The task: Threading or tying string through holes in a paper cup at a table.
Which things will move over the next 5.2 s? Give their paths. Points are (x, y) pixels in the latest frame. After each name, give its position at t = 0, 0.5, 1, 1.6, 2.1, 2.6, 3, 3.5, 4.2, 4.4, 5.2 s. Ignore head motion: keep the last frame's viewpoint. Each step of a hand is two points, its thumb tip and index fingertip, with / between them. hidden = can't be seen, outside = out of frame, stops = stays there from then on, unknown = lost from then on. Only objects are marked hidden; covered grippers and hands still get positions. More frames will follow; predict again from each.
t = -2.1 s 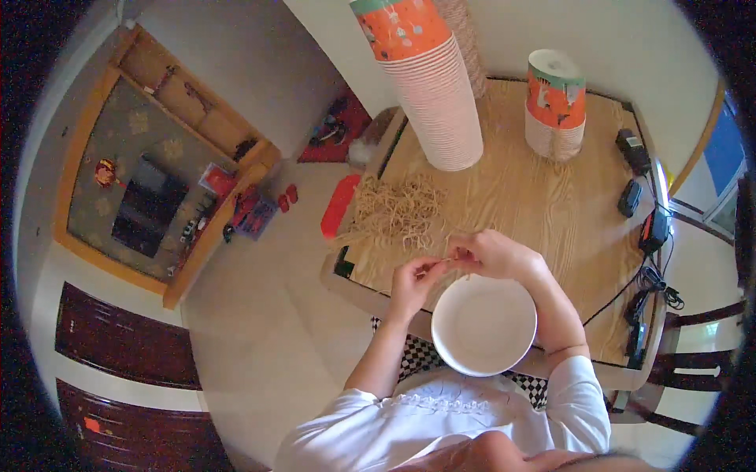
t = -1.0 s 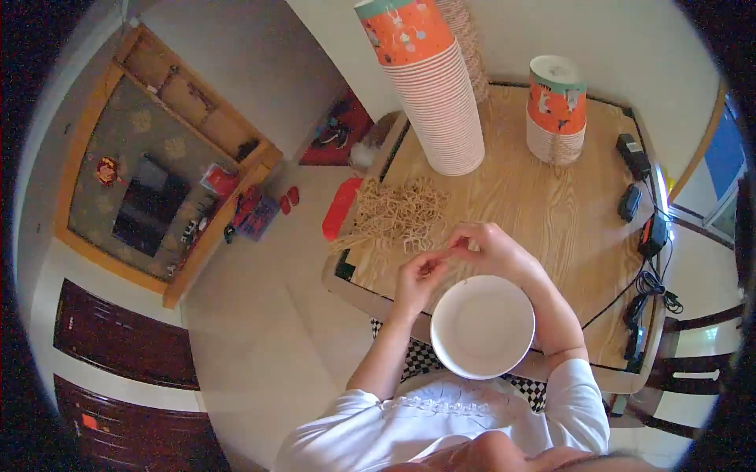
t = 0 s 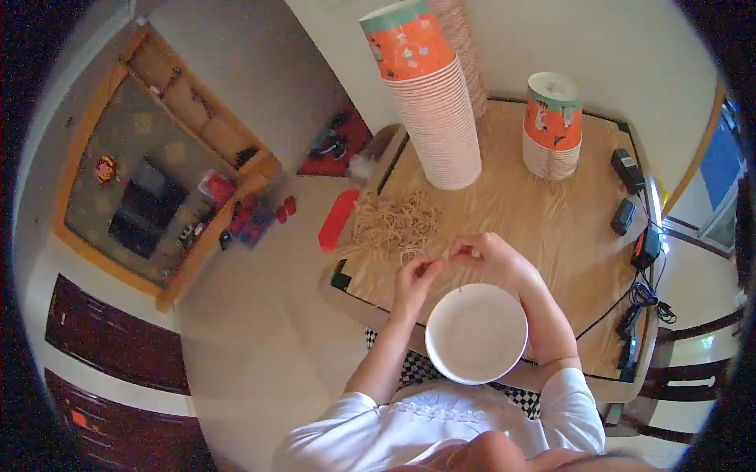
orange paper cup with white inside: (476, 334) (484, 326) (498, 329) (494, 326) (493, 326) (490, 329) (485, 335) (484, 340) (483, 341) (482, 340) (476, 310)
piece of tan twine: (445, 258) (453, 266) (474, 272) (481, 273) (477, 274) (479, 281) (481, 282) (482, 285) (481, 285) (481, 285) (442, 268)
left hand: (439, 262)/(438, 260) (444, 261)/(447, 262) (460, 266)/(463, 265) (468, 272)/(469, 268) (468, 271)/(468, 267) (475, 275)/(472, 263) (482, 285)/(479, 279) (479, 286)/(478, 281) (477, 283)/(476, 279) (477, 284)/(476, 280) (422, 271)/(421, 254)
right hand: (458, 260)/(455, 255) (453, 269)/(454, 259) (468, 269)/(462, 264) (471, 270)/(468, 263) (475, 276)/(472, 270) (479, 283)/(475, 276) (481, 287)/(479, 283) (483, 290)/(481, 285) (487, 292)/(483, 289) (487, 291)/(484, 286) (500, 269)/(492, 264)

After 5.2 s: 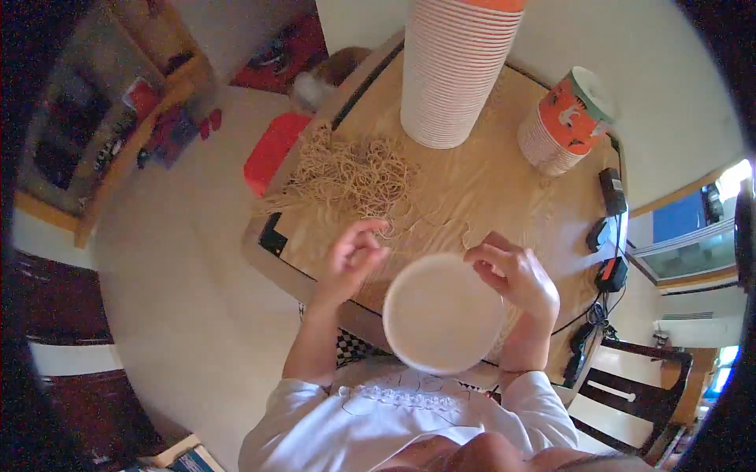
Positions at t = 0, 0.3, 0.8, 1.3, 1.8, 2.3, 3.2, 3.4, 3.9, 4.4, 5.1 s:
orange paper cup with white inside: (444, 313) (444, 279) (439, 307) (464, 325) stops
piece of tan twine: (408, 251) (366, 289) (372, 363) (431, 344) (437, 333) (453, 304) (474, 281) (470, 291) (471, 293) (474, 291) (476, 297)
left hand: (382, 250)/(383, 228) (293, 302)/(307, 287) (298, 384)/(299, 364) (428, 334)/(430, 329) (441, 329)/(439, 320) (371, 324)/(378, 315) (461, 293)/(459, 284) (454, 293)/(453, 291) (460, 299)/(457, 291) (462, 290)/(459, 286) (463, 301)/(463, 293)
right hand: (478, 271)/(474, 265) (501, 276)/(497, 267) (477, 272)/(476, 259) (473, 353)/(479, 334) (458, 336)/(463, 326) (565, 274)/(575, 277) (485, 286)/(495, 276) (481, 307)/(495, 282) (482, 304)/(492, 291) (485, 305)/(495, 292) (483, 315)/(488, 301)

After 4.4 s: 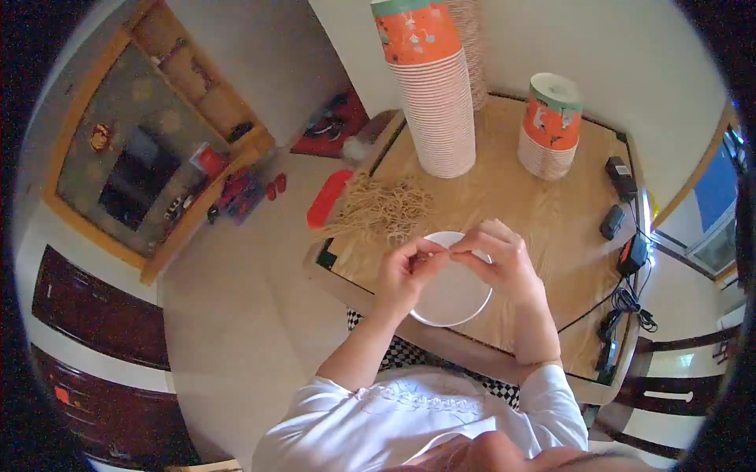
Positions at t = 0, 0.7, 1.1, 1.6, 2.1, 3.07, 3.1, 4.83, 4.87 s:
orange paper cup with white inside: (449, 283) (449, 283) (449, 283) (449, 283) (448, 281) (447, 282) (447, 281) (460, 305) (461, 306)
piece of tan twine: (450, 253) (448, 253) (451, 255) (469, 254) (479, 251) (480, 248) (480, 248) (447, 300) (448, 301)
left hand: (444, 255)/(442, 254) (440, 259)/(441, 254) (447, 262)/(447, 257) (466, 256)/(464, 253) (469, 257)/(466, 254) (470, 256)/(470, 253) (470, 255)/(470, 253) (456, 254)/(463, 251) (460, 258)/(467, 254)
right hand: (458, 261)/(462, 248) (457, 268)/(450, 250) (456, 258)/(465, 250) (494, 233)/(499, 231) (493, 252)/(488, 247) (489, 254)/(486, 248) (489, 254)/(485, 248) (476, 249)/(473, 244) (475, 249)/(472, 244)

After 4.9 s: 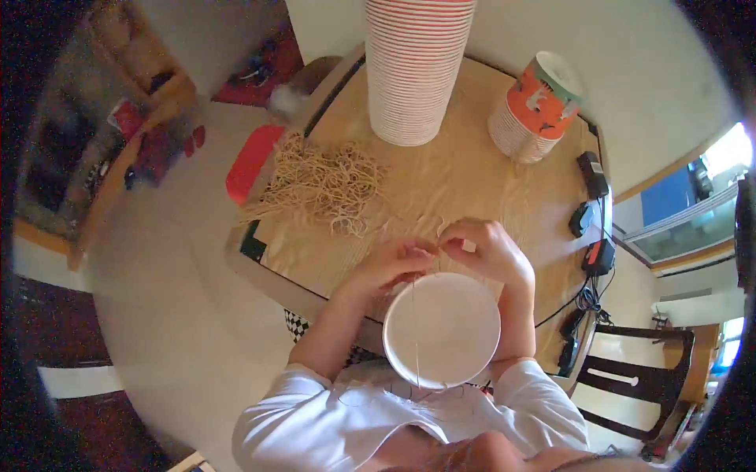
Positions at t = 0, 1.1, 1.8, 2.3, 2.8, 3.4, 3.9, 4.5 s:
orange paper cup with white inside: (442, 330) (429, 325) (426, 331) (439, 338) (430, 337) (432, 337) (428, 342) (424, 334)
piece of tan twine: (416, 312) (414, 310) (409, 346) (417, 355) (407, 361) (411, 358) (398, 360) (406, 360)
left hand: (429, 259)/(435, 251) (415, 271)/(423, 265) (424, 276)/(424, 266) (431, 300)/(434, 287) (404, 299)/(403, 292) (416, 295)/(425, 286) (420, 292)/(418, 286) (412, 276)/(422, 274)
right hand: (450, 250)/(446, 244) (443, 261)/(448, 258) (438, 253)/(438, 251) (436, 269)/(441, 267) (433, 266)/(433, 260) (430, 278)/(429, 271) (430, 281)/(429, 274) (433, 280)/(434, 270)

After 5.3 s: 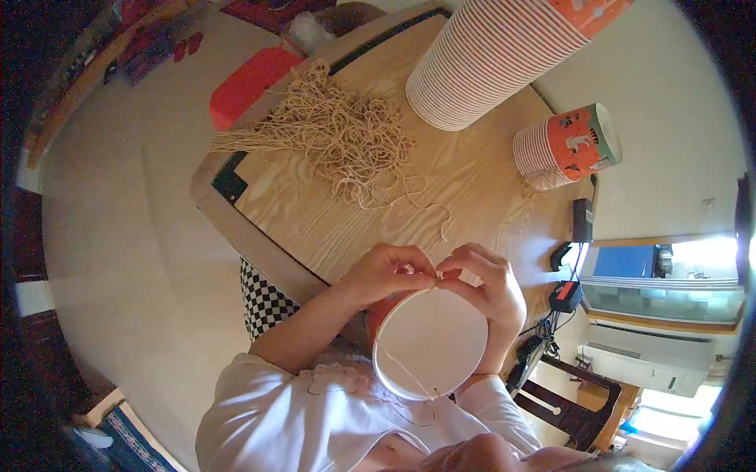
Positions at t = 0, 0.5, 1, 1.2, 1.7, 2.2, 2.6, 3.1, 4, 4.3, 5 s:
left hand: (429, 283)/(432, 280) (425, 273)/(425, 269) (419, 269)/(421, 265) (417, 267)/(418, 265) (420, 275)/(422, 259) (420, 280)/(423, 270) (422, 281)/(424, 268) (416, 278)/(415, 269) (418, 274)/(419, 265) (413, 270)/(412, 265) (419, 279)/(415, 268)
right hand: (441, 285)/(445, 269) (443, 281)/(449, 270) (440, 294)/(432, 283) (439, 293)/(431, 283) (439, 291)/(433, 284) (439, 284)/(442, 274) (431, 286)/(432, 276) (431, 283)/(430, 278) (429, 281)/(430, 271) stops

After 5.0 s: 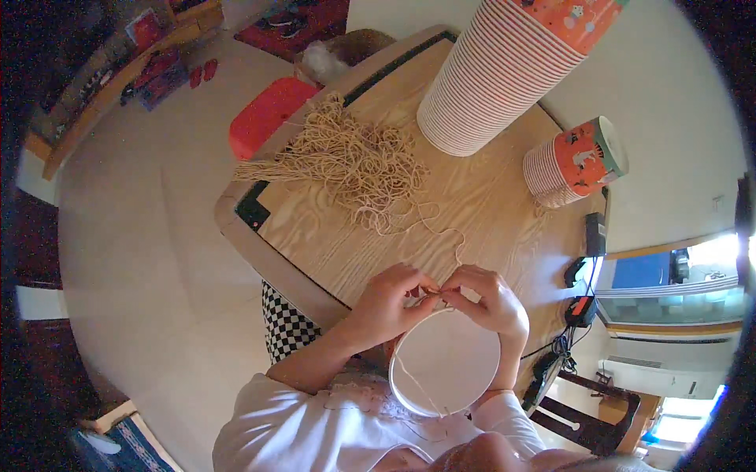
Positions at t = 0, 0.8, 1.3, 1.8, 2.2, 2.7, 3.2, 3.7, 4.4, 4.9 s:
orange paper cup with white inside: (444, 360) (446, 359) (446, 359) (437, 356) (429, 342) (424, 331) (413, 324) (414, 328) (431, 360) (434, 362)
piece of tan twine: (406, 372) (413, 371) (438, 296) (426, 286) (418, 266) (425, 262) (412, 261) (412, 248) (405, 297) (418, 292)
left hand: (435, 300)/(431, 290) (440, 302)/(439, 290) (428, 292)/(429, 287) (419, 274)/(416, 267) (410, 271)/(408, 267) (404, 258)/(399, 258) (408, 253)/(406, 251) (409, 245)/(405, 246) (400, 272)/(398, 269) (407, 289)/(406, 281)
right hand: (447, 298)/(447, 293) (456, 299)/(455, 295) (452, 299)/(453, 293) (447, 294)/(452, 290) (443, 278)/(440, 268) (442, 278)/(434, 267) (434, 267)/(425, 260) (422, 254)/(419, 259) (424, 296)/(423, 293) (438, 300)/(435, 291)

